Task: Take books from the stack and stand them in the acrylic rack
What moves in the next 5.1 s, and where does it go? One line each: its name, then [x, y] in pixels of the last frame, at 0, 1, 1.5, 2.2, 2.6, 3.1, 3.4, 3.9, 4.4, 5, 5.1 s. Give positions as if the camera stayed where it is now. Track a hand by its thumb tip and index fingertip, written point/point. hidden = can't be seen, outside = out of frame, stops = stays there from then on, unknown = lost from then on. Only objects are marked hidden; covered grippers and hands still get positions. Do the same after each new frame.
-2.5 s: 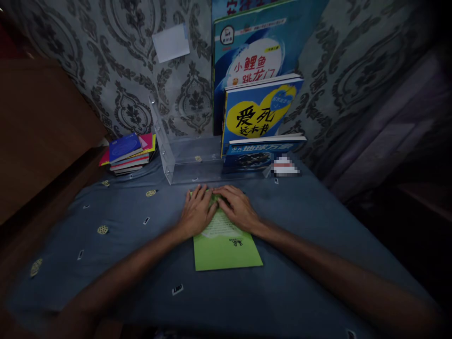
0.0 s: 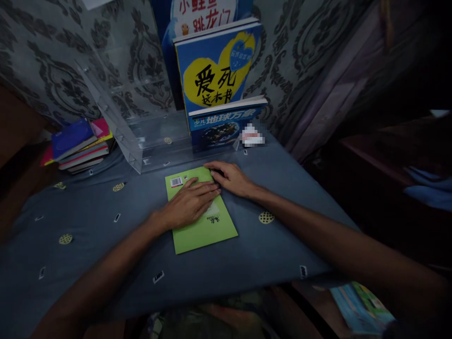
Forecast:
green paperback with a girl on the cover: [198, 209] [197, 205] [197, 206] [194, 207] [196, 206] [196, 207] [195, 210] [203, 242] [208, 271] [196, 185] [189, 181]
left hand: [211, 202]/[222, 194] [220, 241]/[239, 238] [199, 253]/[218, 247] [170, 266]/[186, 253] [169, 265]/[186, 252] [183, 262]/[193, 237] [188, 276]/[194, 230] [189, 322]/[201, 274] outside/[196, 299] [165, 197]/[168, 204] [164, 190]/[169, 195]
right hand: [212, 172]/[201, 166] [206, 182]/[198, 173] [208, 192]/[198, 178] [183, 257]/[164, 231] [177, 204]/[169, 180] [198, 215]/[192, 182] [204, 240]/[194, 198] [226, 308]/[208, 245] outside/[227, 290] [222, 201]/[210, 196] [217, 189]/[211, 192]

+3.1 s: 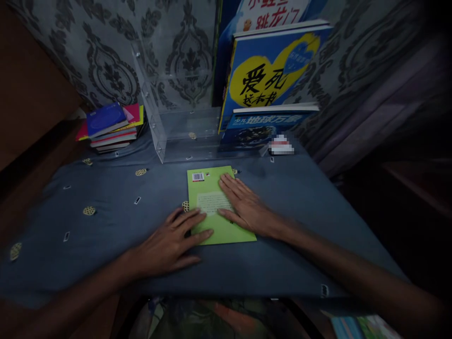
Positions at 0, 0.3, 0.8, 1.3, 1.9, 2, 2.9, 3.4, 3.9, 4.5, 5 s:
green paperback with a girl on the cover: [218, 204] [216, 207] [222, 240] [233, 267] [226, 182] [220, 176] [215, 197] stops
left hand: [198, 255]/[212, 232] [202, 269]/[214, 226] [198, 312]/[218, 270] [211, 328]/[219, 291] [195, 188]/[193, 196] [196, 181]/[195, 187] [194, 184]/[195, 172] [200, 179]/[206, 169] [218, 176]/[224, 167] [226, 175]/[233, 167] [225, 180]/[238, 178]
right hand: [218, 212]/[215, 179] [221, 237]/[218, 195] [237, 307]/[229, 243] outside/[257, 289] [252, 202]/[237, 196] [250, 189]/[239, 192] [234, 184]/[227, 179] [232, 176]/[224, 172] [234, 177]/[224, 172] [238, 173]/[229, 168] [240, 173]/[235, 161]

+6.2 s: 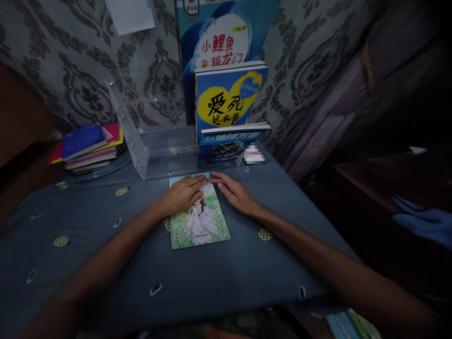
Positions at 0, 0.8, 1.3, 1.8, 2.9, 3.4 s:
left hand: [202, 193]/[209, 183] [211, 214]/[220, 204] [217, 248]/[235, 240] [211, 233]/[224, 225] [172, 182]/[182, 175] [173, 182]/[182, 175]
right hand: [217, 183]/[208, 173] [217, 184]/[207, 174] [216, 185]/[206, 176] [214, 189]/[203, 183] [159, 243]/[156, 218] [181, 255]/[172, 227]

